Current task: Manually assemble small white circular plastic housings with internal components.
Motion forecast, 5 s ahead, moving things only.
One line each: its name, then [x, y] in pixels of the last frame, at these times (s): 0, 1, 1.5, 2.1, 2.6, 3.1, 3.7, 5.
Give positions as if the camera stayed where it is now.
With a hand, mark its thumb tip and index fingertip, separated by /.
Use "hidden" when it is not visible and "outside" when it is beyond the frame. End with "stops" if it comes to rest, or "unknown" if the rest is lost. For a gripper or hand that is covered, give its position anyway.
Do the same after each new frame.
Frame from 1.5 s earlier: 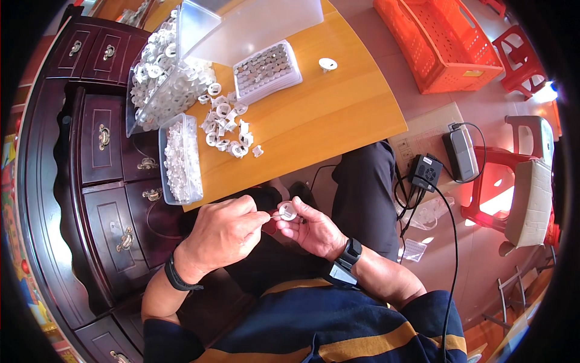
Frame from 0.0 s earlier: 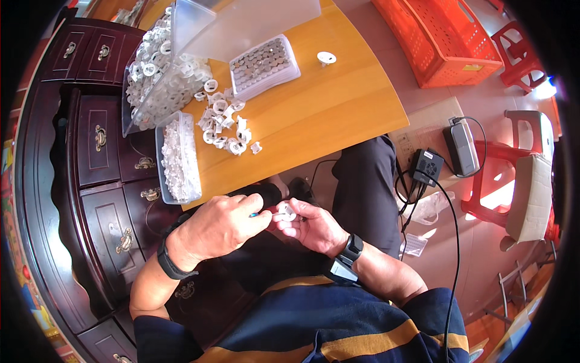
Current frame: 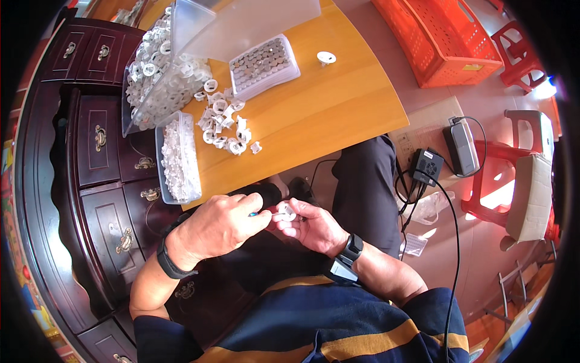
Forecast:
small blue-handled screwdriver: [256, 214] [225, 176] [207, 156] [212, 169] stops
white circular plastic housing: [286, 211] [290, 205] [295, 192] [309, 201] [305, 226] [317, 225] [315, 215] [296, 205]
left hand: [257, 224]/[267, 216] [213, 191]/[215, 185] [224, 173]/[213, 158] [313, 228]/[311, 217] [299, 173]/[298, 178] [278, 201]/[277, 204] [275, 200]/[274, 204] [317, 236]/[316, 229]
right hand: [296, 200]/[280, 207] [299, 196]/[283, 197] [306, 184]/[290, 187] [320, 190]/[302, 195] [313, 214]/[302, 218] [330, 216]/[311, 221] [325, 211]/[311, 210] [306, 204]/[292, 196]

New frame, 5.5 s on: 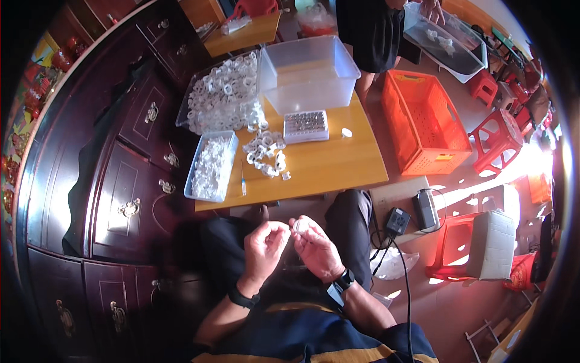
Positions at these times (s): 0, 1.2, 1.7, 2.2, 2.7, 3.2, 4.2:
white circular plastic housing: [300, 227] [294, 234] [295, 239] [294, 247] [298, 248] [294, 241] [297, 242]
left hand: [285, 230]/[286, 230] [284, 236]/[282, 234] [292, 244]/[294, 236] [267, 217]/[265, 209] [266, 153]/[266, 147] [277, 160]/[278, 155] [373, 152]/[370, 142]
right hand: [311, 230]/[303, 218] [300, 238]/[295, 226] [301, 241]/[295, 231] [299, 246]/[293, 241] [299, 248]/[293, 242] [297, 238]/[288, 234] [297, 239]/[288, 236]

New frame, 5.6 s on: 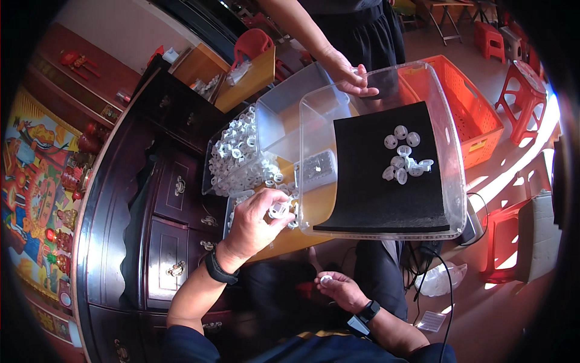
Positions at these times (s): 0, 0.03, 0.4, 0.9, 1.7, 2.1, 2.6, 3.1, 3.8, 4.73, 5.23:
translucent white round housing: [279, 210] [279, 209] [281, 215] [269, 225] [276, 220] hidden hidden hidden [355, 188] hidden hidden
translucent white round housing: [389, 173] [389, 173] [389, 173] [389, 173] [389, 173] [389, 173] [391, 179] [380, 186] [374, 191] [367, 188] [369, 189]
left hand: [291, 216]/[284, 200] [292, 217]/[284, 200] [293, 225]/[289, 207] [283, 238]/[281, 198] [281, 229]/[289, 192] [352, 196]/[349, 189] [386, 193]/[380, 172] [374, 204]/[370, 181] [359, 215]/[363, 192] [354, 208]/[357, 189] [354, 210]/[356, 191]

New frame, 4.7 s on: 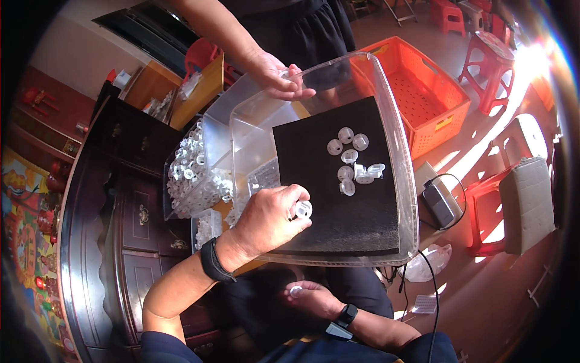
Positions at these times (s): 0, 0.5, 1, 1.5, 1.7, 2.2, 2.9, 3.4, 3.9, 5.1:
translucent white round housing: [303, 209] [303, 211] [298, 209] [292, 212] [293, 213] [291, 215] [285, 218] stops
left hand: [306, 220]/[305, 199] [306, 222]/[305, 202] [301, 222]/[298, 201] [295, 227]/[289, 206] [295, 227]/[291, 208] [294, 229]/[289, 208] [288, 232]/[280, 211] [289, 232]/[280, 210] [291, 234]/[279, 211] [285, 231]/[282, 207]

